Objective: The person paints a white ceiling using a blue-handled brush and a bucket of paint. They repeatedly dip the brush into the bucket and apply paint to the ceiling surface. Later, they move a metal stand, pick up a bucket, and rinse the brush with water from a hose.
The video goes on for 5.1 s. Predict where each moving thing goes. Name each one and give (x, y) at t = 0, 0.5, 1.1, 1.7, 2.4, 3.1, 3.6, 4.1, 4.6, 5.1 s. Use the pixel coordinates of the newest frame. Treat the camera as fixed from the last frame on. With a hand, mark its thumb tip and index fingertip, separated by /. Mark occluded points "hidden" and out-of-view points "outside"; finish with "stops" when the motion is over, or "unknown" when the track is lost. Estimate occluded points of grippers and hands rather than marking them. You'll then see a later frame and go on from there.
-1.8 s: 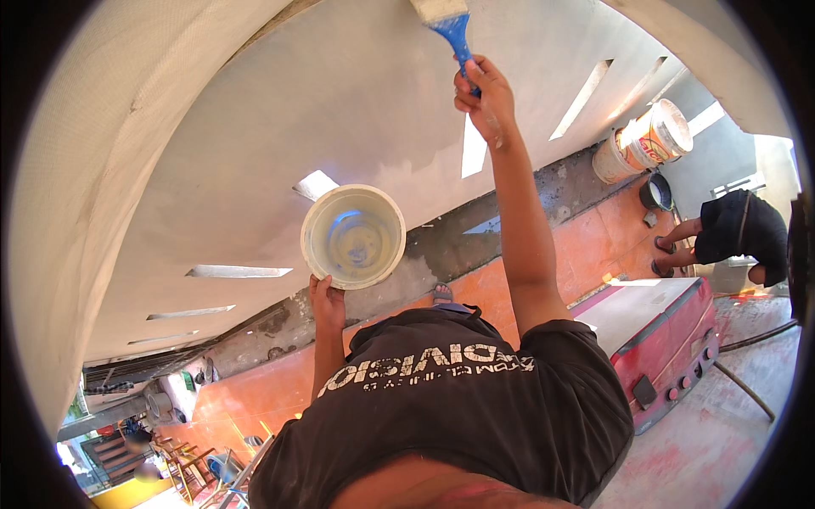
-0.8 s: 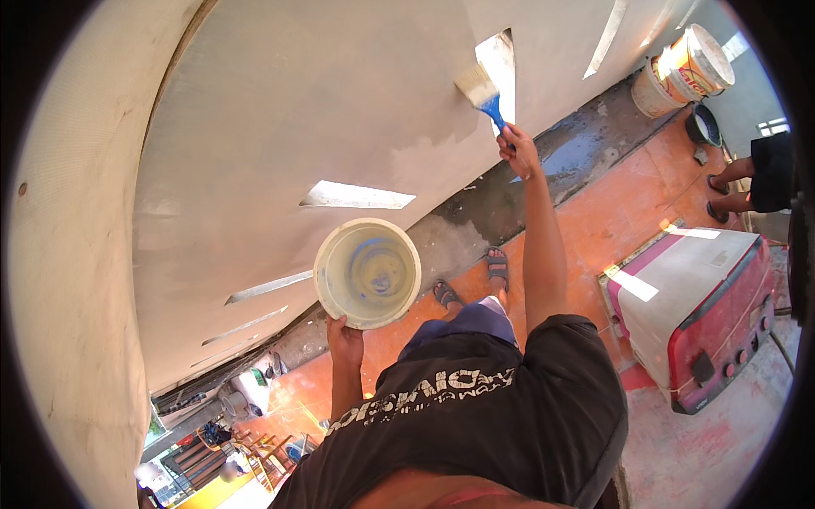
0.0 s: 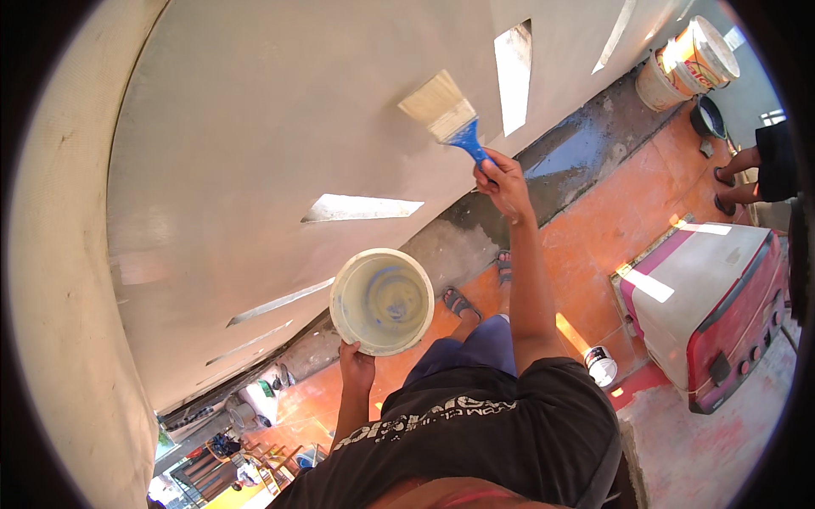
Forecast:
blue-handled paintbrush: (460, 132) (443, 201) (427, 206) (404, 186) (457, 142) (478, 161) (502, 199) (473, 232) (348, 399) (323, 415)
cream plastic paint bucket: (382, 302) (359, 328) (352, 337) (352, 345) (367, 334) (383, 317) (363, 308) (362, 347) (357, 411) (324, 415)
left hand: (358, 344)/(353, 322) (339, 365)/(336, 345) (332, 371)/(329, 353) (333, 380)/(330, 360) (348, 369)/(345, 349) (364, 356)/(358, 337) (357, 355)/(350, 352) (361, 382)/(357, 377) (366, 432)/(364, 430) (340, 433)/(342, 432)
right hand: (486, 163)/(472, 153) (451, 215)/(450, 214) (434, 225)/(432, 228) (422, 219)/(417, 209) (482, 184)/(473, 175) (490, 180)/(486, 178) (513, 204)/(513, 209) (501, 238)/(501, 243) (357, 392)/(356, 381) (322, 407)/(316, 404)

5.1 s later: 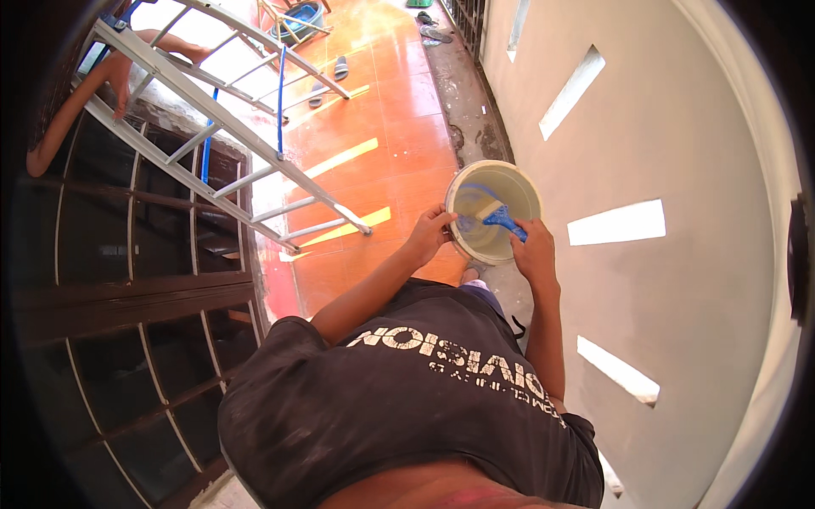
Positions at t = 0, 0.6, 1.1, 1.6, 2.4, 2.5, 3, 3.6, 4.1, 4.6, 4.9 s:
blue-handled paintbrush: (497, 215) (486, 118) (401, 81) (367, 53) (352, 44) (352, 51) (348, 103) (326, 197) (294, 273) (303, 340) (315, 366)
cream plastic paint bucket: (493, 211) (464, 122) (400, 59) (364, 39) (343, 38) (340, 47) (332, 104) (308, 195) (281, 280) (298, 350) (307, 372)
left hand: (452, 214)/(452, 215) (423, 143)/(431, 143) (366, 87)/(372, 84) (336, 69)/(342, 63) (332, 62)/(337, 61) (336, 71)/(340, 71) (347, 125)/(350, 128) (333, 214)/(338, 215) (306, 289)/(312, 288) (351, 373)/(354, 366) (390, 409)/(392, 403)
right hand: (515, 235)/(519, 222) (508, 124)/(509, 118) (415, 79)/(418, 76) (396, 20)/(401, 11) (370, 23)/(367, 30) (364, 29)/(362, 37) (341, 75)/(342, 83) (311, 160)/(315, 167) (270, 248)/(276, 252) (275, 330)/(280, 331) (289, 353)/(293, 355)

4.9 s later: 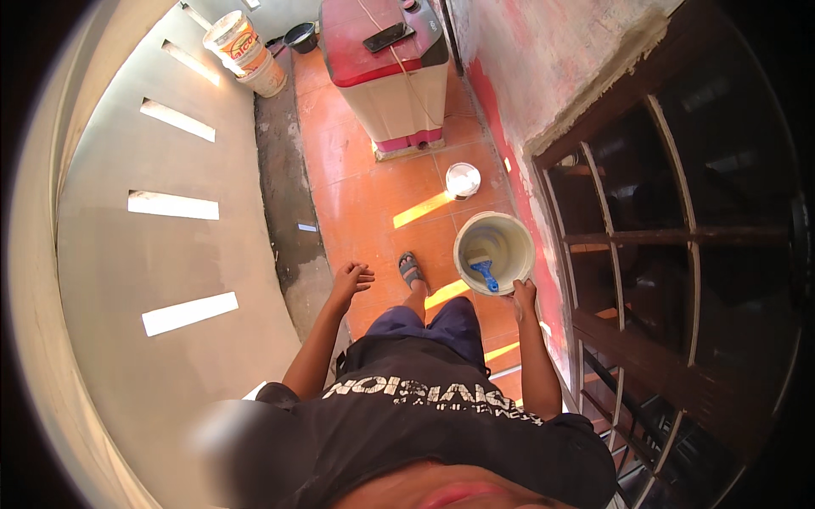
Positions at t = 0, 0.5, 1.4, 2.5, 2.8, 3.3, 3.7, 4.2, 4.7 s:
blue-handled paintbrush: (481, 266) (491, 241) (492, 238) hidden hidden hidden hidden hidden hidden
cream plastic paint bucket: (494, 253) (502, 233) (504, 237) hidden hidden hidden hidden hidden hidden
left hand: (363, 265)/(365, 269) (344, 290)/(345, 293) (371, 341)/(372, 342) (307, 454)/(297, 436) (303, 503)/(295, 501) (388, 503)/(374, 498) outside outside outside
right hand: (514, 280)/(512, 273) (504, 253)/(506, 252) (508, 261)/(511, 260) (305, 465)/(290, 468) (285, 443)/(298, 436) outside (324, 448)/(323, 443) (342, 466)/(342, 461) outside

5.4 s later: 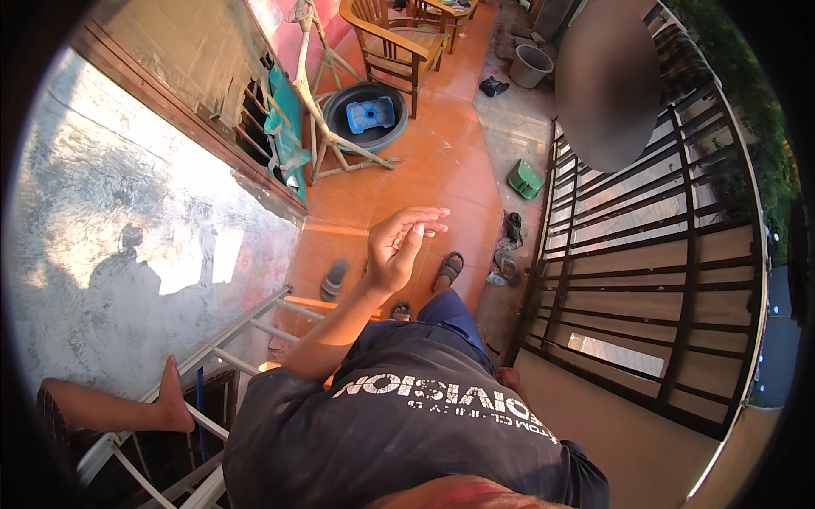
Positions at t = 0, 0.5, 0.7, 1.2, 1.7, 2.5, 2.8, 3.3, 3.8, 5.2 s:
black plastic bag: (493, 87) (493, 87) (493, 87) (493, 87) (493, 87) (493, 87) (493, 87) (493, 88) (486, 76) outside
left hand: (417, 225)/(430, 218) (345, 97)/(348, 90) (314, 82)/(316, 77) (290, 40)/(289, 37) outside (446, 2)/(447, 3) (443, 14)/(443, 15) (441, 14)/(438, 14) (441, 15)/(438, 15) outside
right hand: (501, 363)/(499, 364) (543, 261)/(540, 263) (541, 183)/(540, 185) (505, 160)/(505, 165) (516, 130)/(519, 136) (547, 92)/(547, 98) (516, 83)/(520, 90) (500, 89)/(505, 92) (489, 80)/(487, 78) outside

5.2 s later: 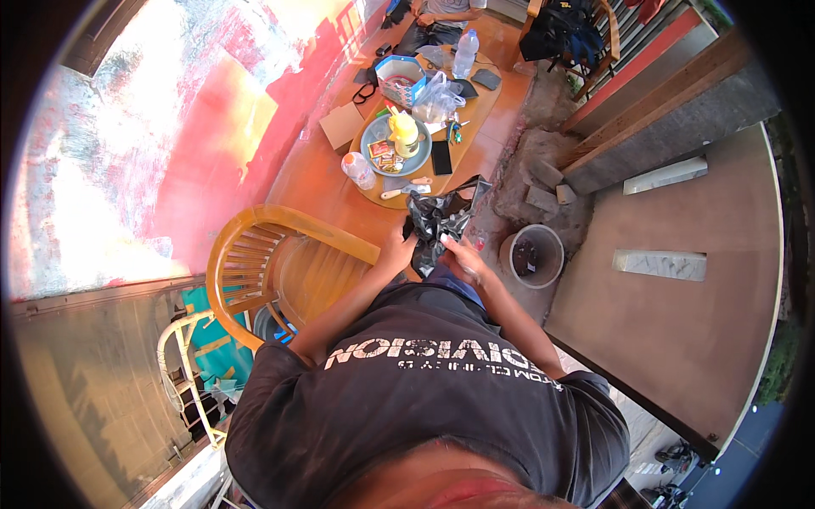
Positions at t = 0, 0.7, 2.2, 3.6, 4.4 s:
black plastic bag: (439, 219) (446, 122) hidden hidden hidden
wooden armchair with curved back: (290, 274) (290, 274) (305, 285) (271, 242) (267, 249)
cream rattan stand with hoop: (191, 375) (191, 375) (191, 375) (191, 375) (197, 406)
left hand: (424, 235)/(420, 218) (394, 212)/(388, 207) (466, 448)/(465, 447) (292, 318)/(286, 327) (431, 383)/(433, 380)
right hand: (441, 237)/(436, 228) (448, 130)/(452, 125) (291, 218)/(287, 191) (279, 172)/(281, 150) (179, 342)/(177, 337)

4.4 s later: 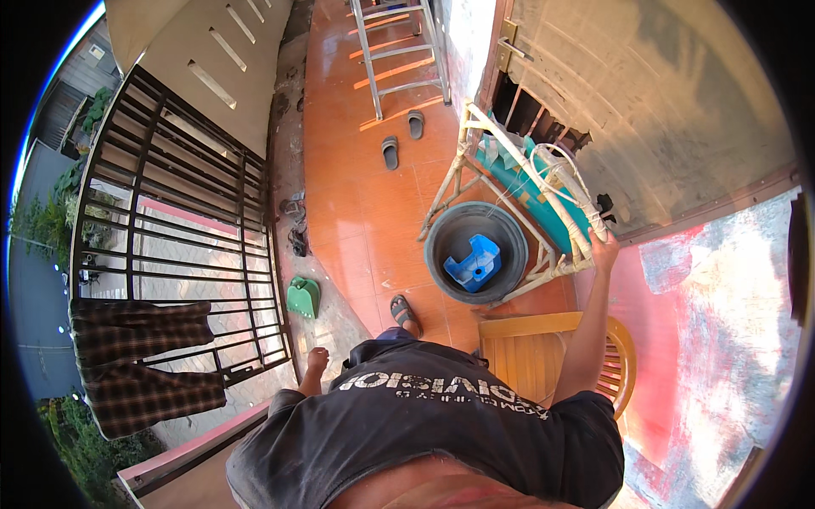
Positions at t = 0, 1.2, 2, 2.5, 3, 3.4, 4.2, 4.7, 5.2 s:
cream rattan stand with hoop: (528, 185) (467, 259) (399, 232) (374, 232) (338, 227) (318, 252) (299, 302) (291, 286) (340, 217)
left hand: (327, 348)/(328, 348) (420, 187)/(423, 179) (367, 119)/(370, 112) (365, 114)/(371, 111) (337, 124)/(346, 124) (312, 166)/(321, 170) (306, 261)/(308, 263) (296, 167)/(304, 165) (311, 87)/(318, 80)
right hand: (590, 228)/(594, 227) (524, 316)/(532, 313) (389, 259)/(390, 263) (326, 279)/(312, 292) (229, 255)/(227, 259) (192, 259)/(190, 262) (179, 248)/(177, 248) (138, 273)/(138, 280) (196, 247)/(187, 250)

